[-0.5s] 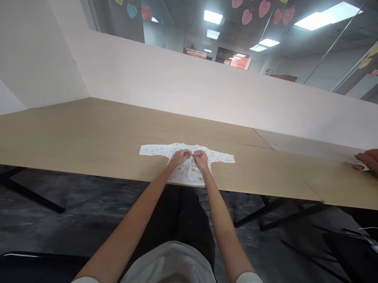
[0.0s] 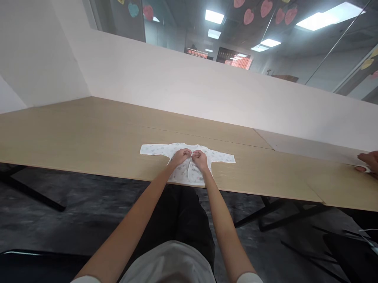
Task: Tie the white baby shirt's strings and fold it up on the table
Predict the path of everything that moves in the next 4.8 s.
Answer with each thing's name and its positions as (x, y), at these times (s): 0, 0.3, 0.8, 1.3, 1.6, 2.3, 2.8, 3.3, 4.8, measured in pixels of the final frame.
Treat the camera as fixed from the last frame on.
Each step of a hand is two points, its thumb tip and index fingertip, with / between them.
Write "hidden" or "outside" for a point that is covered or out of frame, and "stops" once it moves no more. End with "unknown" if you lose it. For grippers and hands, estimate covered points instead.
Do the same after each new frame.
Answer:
left hand: (190, 154)/(192, 154) (191, 155)/(192, 153) (189, 157)/(191, 156) (189, 158)/(189, 159) (187, 165)/(190, 166) stops
right hand: (193, 156)/(194, 153) (193, 156)/(194, 154) (195, 157)/(192, 154) (192, 159)/(190, 161) (190, 163)/(190, 157) (195, 166)/(193, 160) (194, 166)/(192, 161) (194, 165)/(191, 161) (194, 166)/(190, 165)

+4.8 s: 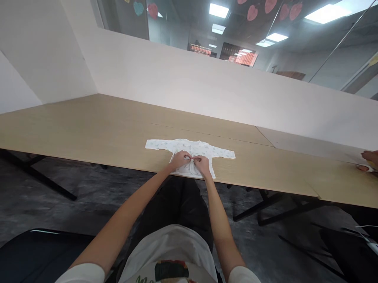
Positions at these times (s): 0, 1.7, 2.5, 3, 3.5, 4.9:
left hand: (190, 160)/(192, 159) (166, 143)/(164, 142) (156, 150)/(158, 150) (141, 145)/(145, 144) (153, 147)/(151, 148) (165, 146)/(163, 139)
right hand: (195, 160)/(192, 159) (220, 150)/(219, 151) (226, 160)/(226, 161) (240, 162)/(237, 159) unknown

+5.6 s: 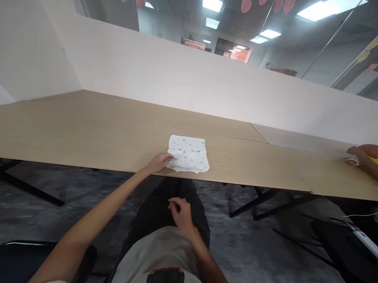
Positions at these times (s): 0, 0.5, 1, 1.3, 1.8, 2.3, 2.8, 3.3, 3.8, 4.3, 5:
white patterned baby shirt: (188, 154) (186, 153) (186, 156) (187, 154) (187, 155) (187, 155) (188, 155) (187, 155) (187, 155) (187, 152) (192, 145)
left hand: (174, 158)/(176, 159) (166, 163)/(169, 163) (166, 148)/(170, 148) (168, 142)/(171, 144) (171, 147)/(171, 145) (171, 147)/(172, 147) (171, 147)/(171, 147) (171, 147)/(172, 146) (166, 143)/(170, 144) (169, 140)/(170, 140) (174, 115)/(172, 114)
right hand: (172, 203)/(166, 201) (209, 170)/(203, 168) (213, 156)/(210, 155) (206, 146)/(204, 147) (205, 150)/(203, 150) (204, 150)/(203, 150) (205, 150)/(204, 150) (205, 150)/(204, 150) (208, 148)/(206, 149) (208, 145)/(208, 146) (216, 125)/(220, 125)

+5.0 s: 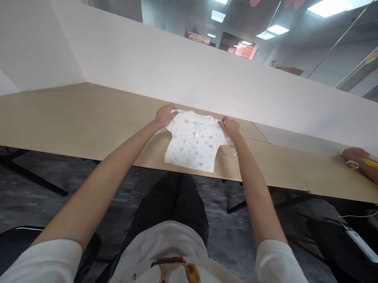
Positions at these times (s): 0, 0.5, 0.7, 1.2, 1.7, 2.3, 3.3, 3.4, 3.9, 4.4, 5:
white patterned baby shirt: (194, 141) (187, 155) (187, 153) (186, 154) (185, 154) (186, 155) (186, 155) (186, 155) (186, 154) stops
left hand: (178, 112)/(176, 110) (162, 139)/(160, 134) (163, 135)/(159, 133) (148, 134)/(146, 130) (167, 141)/(168, 136) (188, 142)/(189, 142) (189, 141)/(191, 143) (189, 142)/(191, 142) (185, 142)/(189, 137) (187, 144)/(188, 146) (187, 145)/(187, 145)
right hand: (219, 122)/(223, 123) (222, 149)/(222, 147) (226, 145)/(225, 144) (232, 147)/(229, 145) (197, 141)/(195, 138) (192, 142)/(189, 142) (193, 143)/(190, 142) (193, 142)/(190, 140) (193, 142)/(189, 141) (195, 143)/(193, 139) (192, 146)/(190, 143)

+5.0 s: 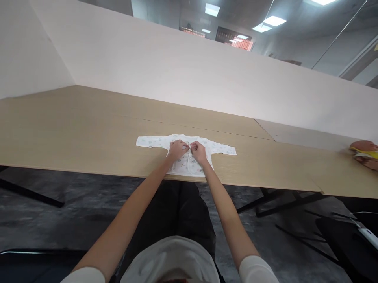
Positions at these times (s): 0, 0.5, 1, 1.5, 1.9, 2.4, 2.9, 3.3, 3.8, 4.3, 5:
left hand: (188, 148)/(188, 148) (189, 148)/(190, 148) (191, 151)/(192, 148) (190, 154)/(188, 157) (190, 158)/(189, 159) (188, 158)/(191, 158) (191, 158)/(191, 157) (188, 158)/(192, 157) (188, 155)/(190, 149) (189, 156)/(191, 150) (189, 143)/(191, 143)
right hand: (193, 149)/(190, 146) (194, 149)/(192, 145) (194, 148)/(194, 143) (197, 148)/(196, 144) (193, 153)/(191, 151) (194, 160)/(191, 156) (193, 157)/(192, 154) (198, 157)/(197, 153) (191, 149)/(195, 147) (197, 143)/(194, 143) (198, 144)/(195, 143)

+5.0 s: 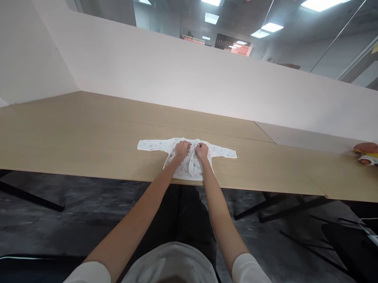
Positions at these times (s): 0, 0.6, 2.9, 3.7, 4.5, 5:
right hand: (198, 147)/(195, 146) (195, 146)/(191, 147) (190, 149)/(190, 150) (194, 150)/(192, 153) (194, 151)/(192, 147) (193, 151)/(191, 148)

